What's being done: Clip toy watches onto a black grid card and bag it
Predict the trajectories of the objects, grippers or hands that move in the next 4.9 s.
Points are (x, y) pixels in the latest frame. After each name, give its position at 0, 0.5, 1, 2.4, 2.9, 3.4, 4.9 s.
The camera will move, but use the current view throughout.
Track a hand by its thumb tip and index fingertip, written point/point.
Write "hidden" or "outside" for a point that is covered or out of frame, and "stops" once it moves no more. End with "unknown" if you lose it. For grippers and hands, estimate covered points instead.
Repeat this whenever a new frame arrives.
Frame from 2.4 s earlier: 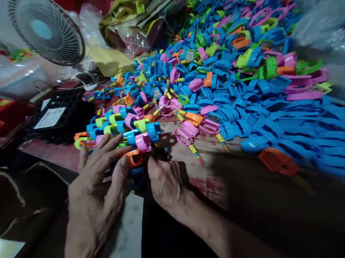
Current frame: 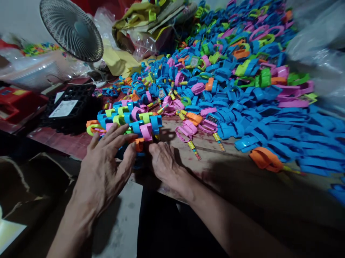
left hand: (136, 145)/(140, 138) (134, 143)/(137, 137) (132, 144)/(137, 136) (114, 134)/(121, 121) (135, 144)/(130, 126) (137, 148)/(124, 124) (134, 133)/(134, 136)

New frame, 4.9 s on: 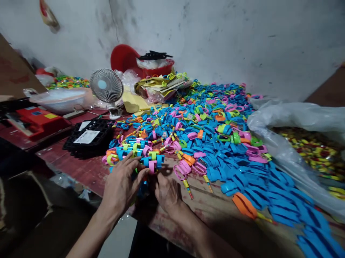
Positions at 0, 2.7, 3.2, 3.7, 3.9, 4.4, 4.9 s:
black grid card filled with toy watches: (135, 163) (136, 172) (136, 169) (136, 166) (135, 166) (138, 167) (138, 169)
left hand: (148, 168)/(146, 170) (150, 185)/(147, 178) unknown
right hand: (160, 183)/(155, 180) (174, 157)/(169, 161) (152, 137)/(149, 137) (158, 129)/(155, 130) (154, 129)/(154, 132) (157, 130)/(155, 130) (160, 124)/(154, 123)

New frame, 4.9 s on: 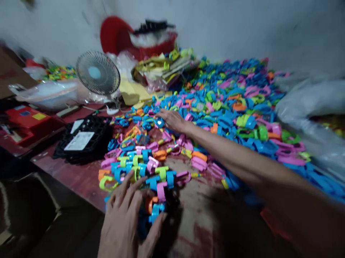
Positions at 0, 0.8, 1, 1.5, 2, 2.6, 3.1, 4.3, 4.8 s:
blue toy watch: (159, 123) (202, 174) (207, 194) (183, 198) (168, 193) (165, 194) (168, 196) hidden hidden
pink toy watch: (183, 177) (183, 177) (183, 177) (183, 177) (183, 177) (183, 177) (186, 188) (178, 188) (177, 189)
left hand: (155, 208)/(152, 195) (162, 211)/(155, 194) (165, 212)/(156, 188) (163, 203)/(162, 185) (176, 205)/(161, 183) (172, 202)/(163, 184) (173, 199)/(163, 184) (182, 199)/(174, 177) (179, 195)/(170, 180)
right hand: (162, 119)/(155, 118) (192, 186)/(196, 191) (194, 205)/(197, 209) (178, 204)/(177, 209) (177, 217)/(167, 213) (199, 180)/(192, 169) (184, 197)/(182, 194) (180, 204)/(170, 199) (179, 203)/(178, 210)

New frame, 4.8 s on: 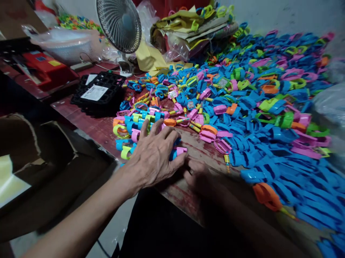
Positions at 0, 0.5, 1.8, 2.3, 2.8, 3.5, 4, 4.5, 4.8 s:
black grid card filled with toy watches: (147, 138) (152, 147) (140, 145) (139, 143) (147, 144) (144, 144) (147, 144) stops
pink toy watch: (181, 152) (182, 157) hidden hidden (172, 141) hidden hidden hidden hidden
left hand: (185, 152)/(177, 141) (160, 119)/(163, 102) (138, 179)/(138, 165) (123, 113)/(128, 93) (147, 120)/(153, 104) (145, 122)/(152, 110) (149, 121)/(149, 120) (153, 125)/(154, 121) (152, 125)/(153, 119)
right hand: (180, 163)/(178, 168) (179, 166)/(174, 158) (150, 176)/(140, 155) (137, 185)/(134, 148) (140, 178)/(141, 154) (150, 174)/(147, 146) (157, 127)/(161, 132) (164, 131)/(166, 135) (164, 128)/(168, 134)

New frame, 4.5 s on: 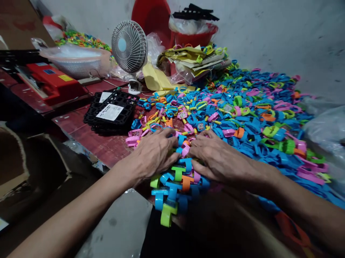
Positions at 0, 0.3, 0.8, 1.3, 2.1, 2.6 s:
black grid card filled with toy watches: (175, 172) (176, 173) (177, 173) (179, 174) (184, 177) (181, 177)
pink toy watch: hidden hidden hidden (208, 184) (214, 189) (212, 188)
left hand: (181, 153)/(178, 147) (181, 153)/(178, 146) (180, 153)/(180, 147) (191, 166)/(187, 134) (198, 162)/(195, 132) (199, 161)/(196, 139)
right hand: (192, 160)/(193, 164) (193, 157)/(197, 163) (191, 155)/(195, 162) (207, 162)/(194, 147) (234, 169)/(214, 148) (229, 181)/(220, 157)

